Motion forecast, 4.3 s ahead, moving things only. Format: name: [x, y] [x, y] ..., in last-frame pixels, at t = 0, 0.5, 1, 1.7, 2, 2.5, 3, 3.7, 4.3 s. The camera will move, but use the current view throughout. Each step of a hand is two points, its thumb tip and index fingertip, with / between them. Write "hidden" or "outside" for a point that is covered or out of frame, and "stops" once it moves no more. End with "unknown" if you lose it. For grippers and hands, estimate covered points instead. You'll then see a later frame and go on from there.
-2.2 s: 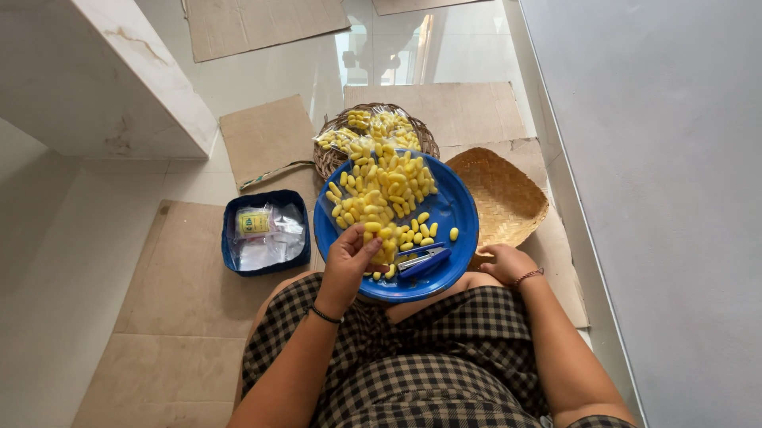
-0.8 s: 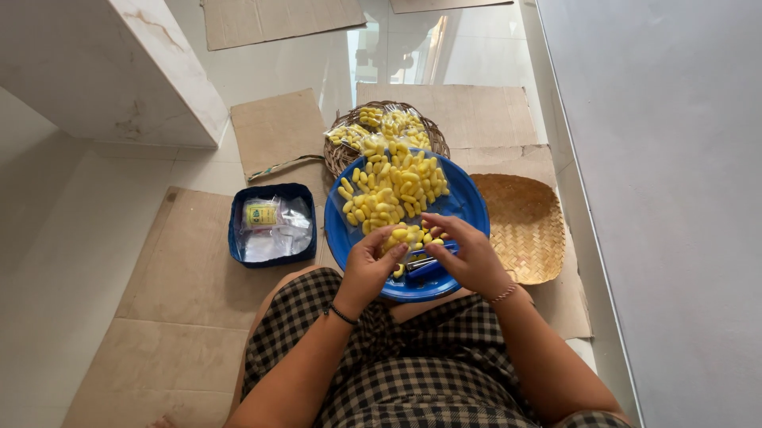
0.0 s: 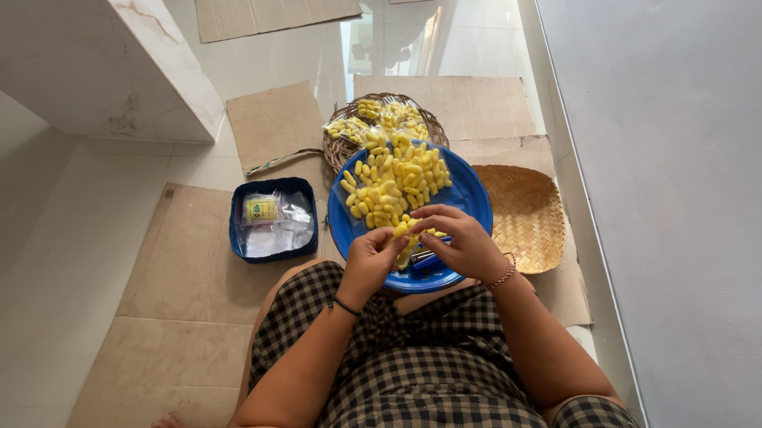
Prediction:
small clear packet of yellow pieces: [405, 241] [403, 251] [408, 252] [406, 254] [405, 256] [403, 257] [382, 250] [393, 252] [397, 253]
left hand: [413, 237]/[411, 233] [406, 237]/[408, 234] [404, 234]/[409, 230] [416, 245]/[408, 231] [422, 247]/[412, 233] [419, 249]/[414, 237] [400, 242]/[395, 234] [407, 250]/[402, 239] [413, 253]/[409, 242]
right hand: [422, 234]/[413, 233] [422, 225]/[423, 205] [424, 237]/[424, 238] [421, 240]/[429, 241] [424, 243]/[430, 222] [421, 245]/[427, 229] [431, 271]/[424, 242] [428, 272]/[426, 228] [428, 268]/[415, 236]

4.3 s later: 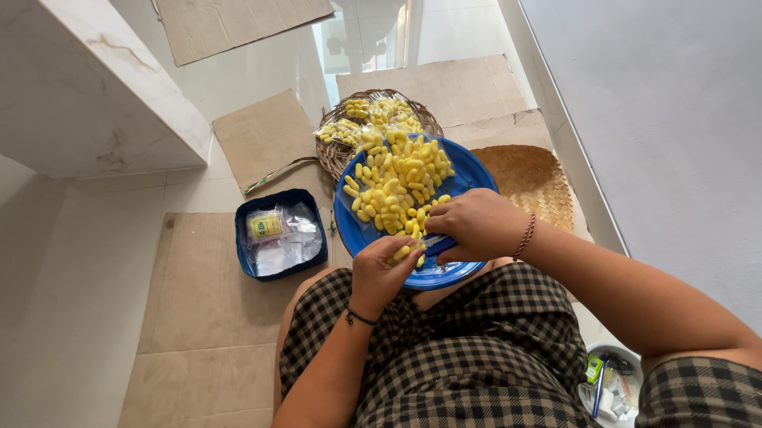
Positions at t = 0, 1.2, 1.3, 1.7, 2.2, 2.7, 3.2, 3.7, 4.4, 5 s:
small clear packet of yellow pieces: [407, 252] [409, 252] [410, 252] [408, 252] [408, 252] [409, 252] [395, 240] [413, 233] [425, 231] [426, 239]
left hand: [423, 249]/[418, 239] [423, 249]/[421, 238] [425, 249]/[422, 239] [426, 251]/[423, 242] [424, 252]/[423, 241] [425, 250]/[422, 240] [409, 241]/[400, 223] [420, 242]/[406, 224] [437, 242]/[430, 224] [425, 243]/[421, 233]
right hand: [440, 262]/[422, 232] [445, 267]/[434, 233] [443, 264]/[435, 229] [438, 268]/[426, 234] [440, 261]/[429, 237] [438, 258]/[430, 232] [434, 258]/[430, 227] [440, 245]/[428, 216] [427, 261]/[432, 248] [443, 253]/[451, 249]

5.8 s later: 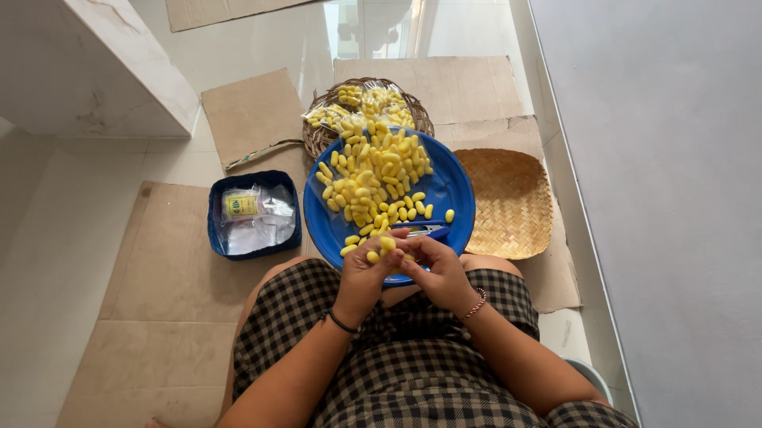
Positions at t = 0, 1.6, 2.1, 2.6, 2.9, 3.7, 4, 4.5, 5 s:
small clear packet of yellow pieces: [364, 207] [364, 207] [363, 197] [374, 217] [379, 223] [385, 229] stops
right hand: [395, 261]/[394, 247] [377, 190]/[367, 178] [381, 198]/[381, 201] [379, 224]/[380, 218] [382, 225]/[385, 216] [391, 235]/[391, 198] [398, 223]/[398, 194] [397, 226]/[396, 228] [396, 228]/[397, 217]

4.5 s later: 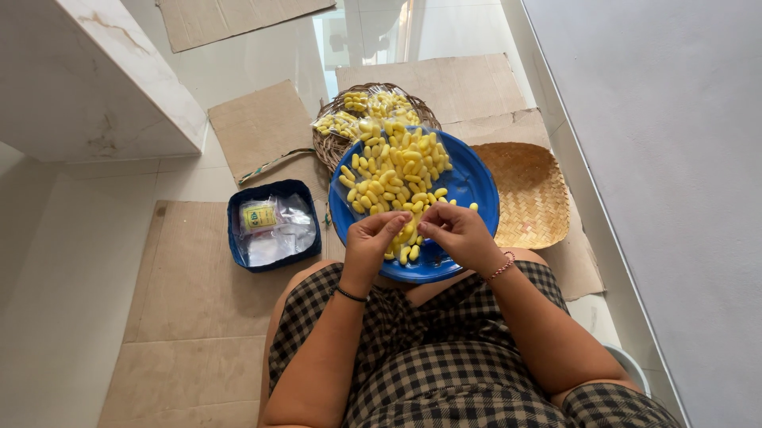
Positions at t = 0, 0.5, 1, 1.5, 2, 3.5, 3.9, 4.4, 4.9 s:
blue stapler: [435, 240] [435, 240] [435, 240] [435, 240] [443, 230] [444, 219] stops
left hand: [406, 215]/[407, 211] [402, 213]/[400, 213] [416, 228]/[407, 199] [414, 222]/[410, 215] [407, 218]/[401, 210] [418, 223]/[418, 218] [418, 225]/[417, 221] stops
right hand: [419, 224]/[418, 227] [420, 226]/[419, 216] [420, 219]/[420, 222] [428, 218]/[431, 218] [443, 244]/[439, 216] [437, 234]/[436, 211] [442, 243]/[438, 212] [440, 240]/[433, 215] [438, 235]/[430, 212]

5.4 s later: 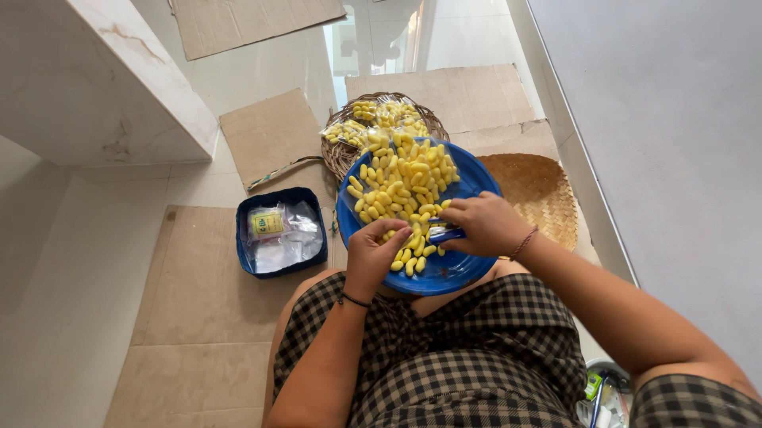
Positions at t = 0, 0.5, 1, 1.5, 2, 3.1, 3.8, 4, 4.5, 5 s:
small clear packet of yellow pieces: [401, 235] [410, 226] [428, 225] [425, 237] [446, 248] [510, 229] stops
small clear packet of yellow pieces: hidden hidden hidden hidden [392, 205] [392, 205] [392, 201] [398, 215] [424, 254] [425, 253]
left hand: [411, 230]/[408, 222] [410, 232]/[404, 207] [433, 244]/[419, 220] [436, 237]/[426, 206] [437, 246]/[437, 214] [378, 197]/[372, 185] [383, 198]/[384, 198] [390, 216]/[393, 216] [418, 248]/[417, 250] [438, 258]/[424, 223]
right hand: [441, 250]/[444, 220] [432, 252]/[432, 218] [434, 249]/[439, 241] [430, 258]/[439, 238] [465, 248]/[464, 241] [488, 249]/[501, 261] [520, 229]/[523, 234] [523, 215]/[520, 215] [441, 246]/[439, 242] [445, 234]/[444, 238]

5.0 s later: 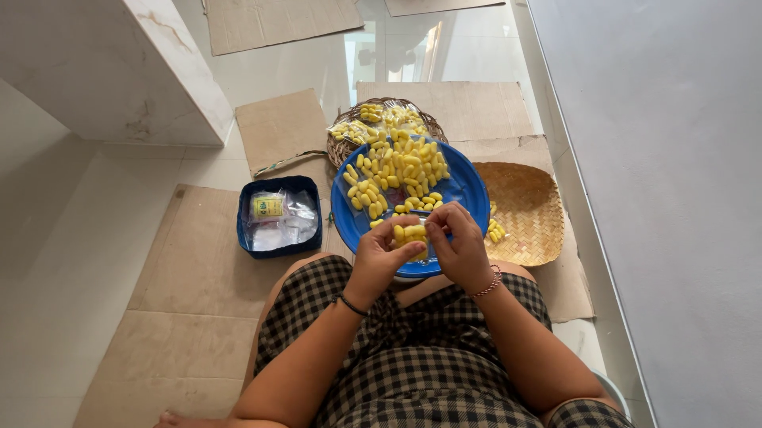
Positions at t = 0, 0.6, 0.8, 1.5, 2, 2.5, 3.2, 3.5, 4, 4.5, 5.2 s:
small clear packet of yellow pieces: [411, 239] [409, 252] [409, 251] [391, 240] [400, 238] [404, 239] stops
blue stapler: [432, 222] [432, 222] [432, 222] [433, 223] [447, 231] [442, 235] stops
left hand: [422, 243]/[413, 211] [421, 235]/[417, 228] [418, 236]/[417, 230] [402, 227]/[399, 221] [409, 232]/[409, 226] [418, 237]/[416, 233] [422, 249]/[422, 224] [427, 250]/[423, 224] [423, 245]/[421, 224] [421, 234]/[421, 225] [427, 252]/[425, 224]
right hand: [431, 221]/[429, 225] [431, 229]/[423, 226] [421, 231]/[420, 233] [428, 239]/[433, 213] [435, 254]/[437, 215] [440, 254]/[435, 226] [444, 251]/[434, 226] [440, 250]/[431, 225] [431, 246]/[429, 226] [440, 252]/[441, 222] [438, 250]/[436, 227]

